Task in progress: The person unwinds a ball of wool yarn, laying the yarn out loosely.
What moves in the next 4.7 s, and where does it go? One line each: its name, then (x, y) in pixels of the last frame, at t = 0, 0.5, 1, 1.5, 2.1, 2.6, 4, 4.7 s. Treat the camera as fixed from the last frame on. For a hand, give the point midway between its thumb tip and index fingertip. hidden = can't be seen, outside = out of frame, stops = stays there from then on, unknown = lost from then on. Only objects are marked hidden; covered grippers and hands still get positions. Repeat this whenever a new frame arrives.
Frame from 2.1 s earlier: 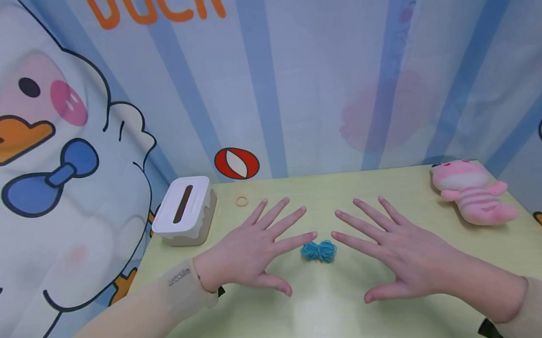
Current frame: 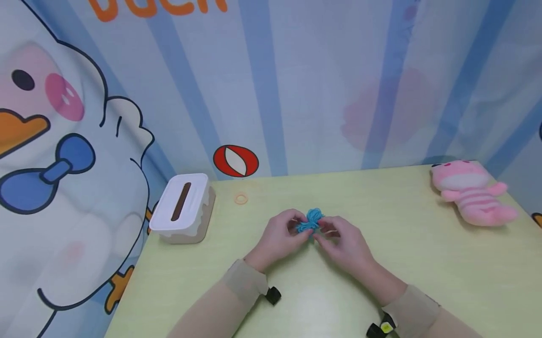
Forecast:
blue wool yarn bundle: (311, 222) (313, 224) (306, 229) (297, 229) (292, 230) (290, 230) (286, 224) (282, 226)
left hand: (307, 223) (304, 213) (308, 218) (305, 219) (302, 219) (298, 215) (294, 210) (292, 211)
right hand: (313, 226) (316, 223) (317, 225) (317, 228) (326, 224) (334, 221) (361, 216) (371, 213)

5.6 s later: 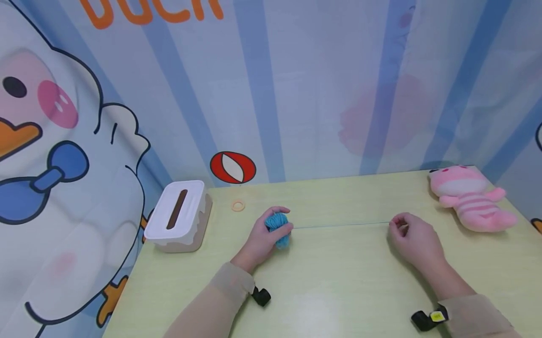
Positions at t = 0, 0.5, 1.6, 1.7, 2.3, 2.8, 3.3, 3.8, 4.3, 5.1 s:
right hand: (381, 220) (331, 219) (310, 227) (312, 227) (331, 224) (355, 221) (378, 217) (377, 216) (298, 235) (329, 222)

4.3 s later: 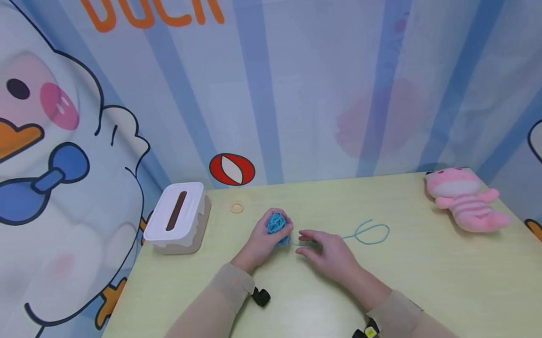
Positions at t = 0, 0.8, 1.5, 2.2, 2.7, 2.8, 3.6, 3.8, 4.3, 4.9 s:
right hand: (297, 236) (328, 223) (365, 215) (378, 213) (376, 215) (371, 214) (302, 225) (314, 221) (346, 216) (376, 215)

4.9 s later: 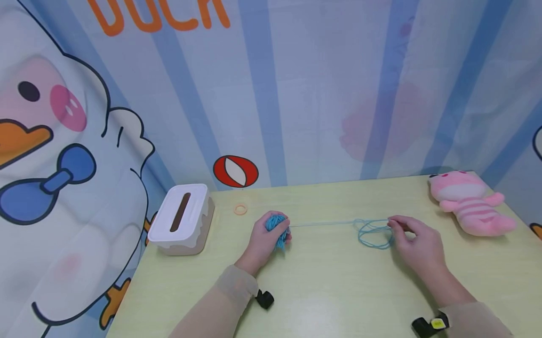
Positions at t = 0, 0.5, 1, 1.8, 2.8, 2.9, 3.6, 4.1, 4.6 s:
right hand: (380, 217) (387, 224) (331, 224) (315, 227) (380, 219) (383, 219) (360, 219) (299, 228) (312, 226)

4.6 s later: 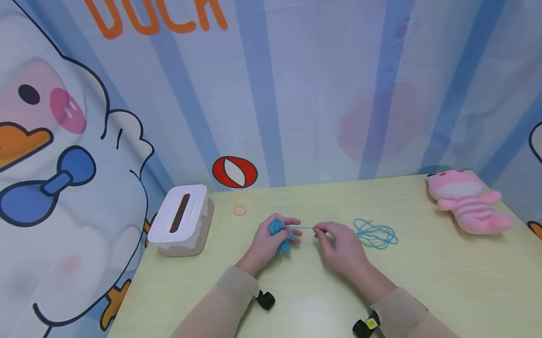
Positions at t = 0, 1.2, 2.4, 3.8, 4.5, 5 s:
left hand: (288, 224) (289, 219) (292, 219) (286, 214) stops
right hand: (311, 226) (382, 221) (299, 229) (378, 219) (378, 218) (305, 221)

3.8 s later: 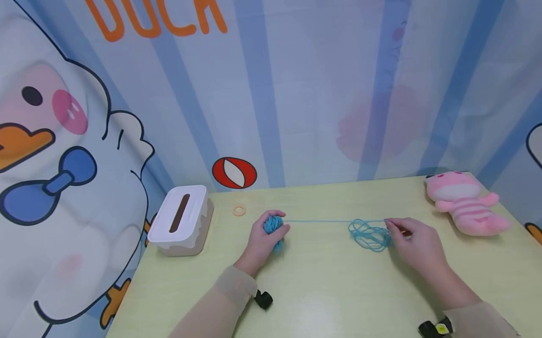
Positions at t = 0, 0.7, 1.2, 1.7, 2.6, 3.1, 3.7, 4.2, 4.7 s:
right hand: (376, 220) (376, 219) (303, 222) (296, 228) (339, 218) (367, 216) (384, 221) (363, 222) (295, 228)

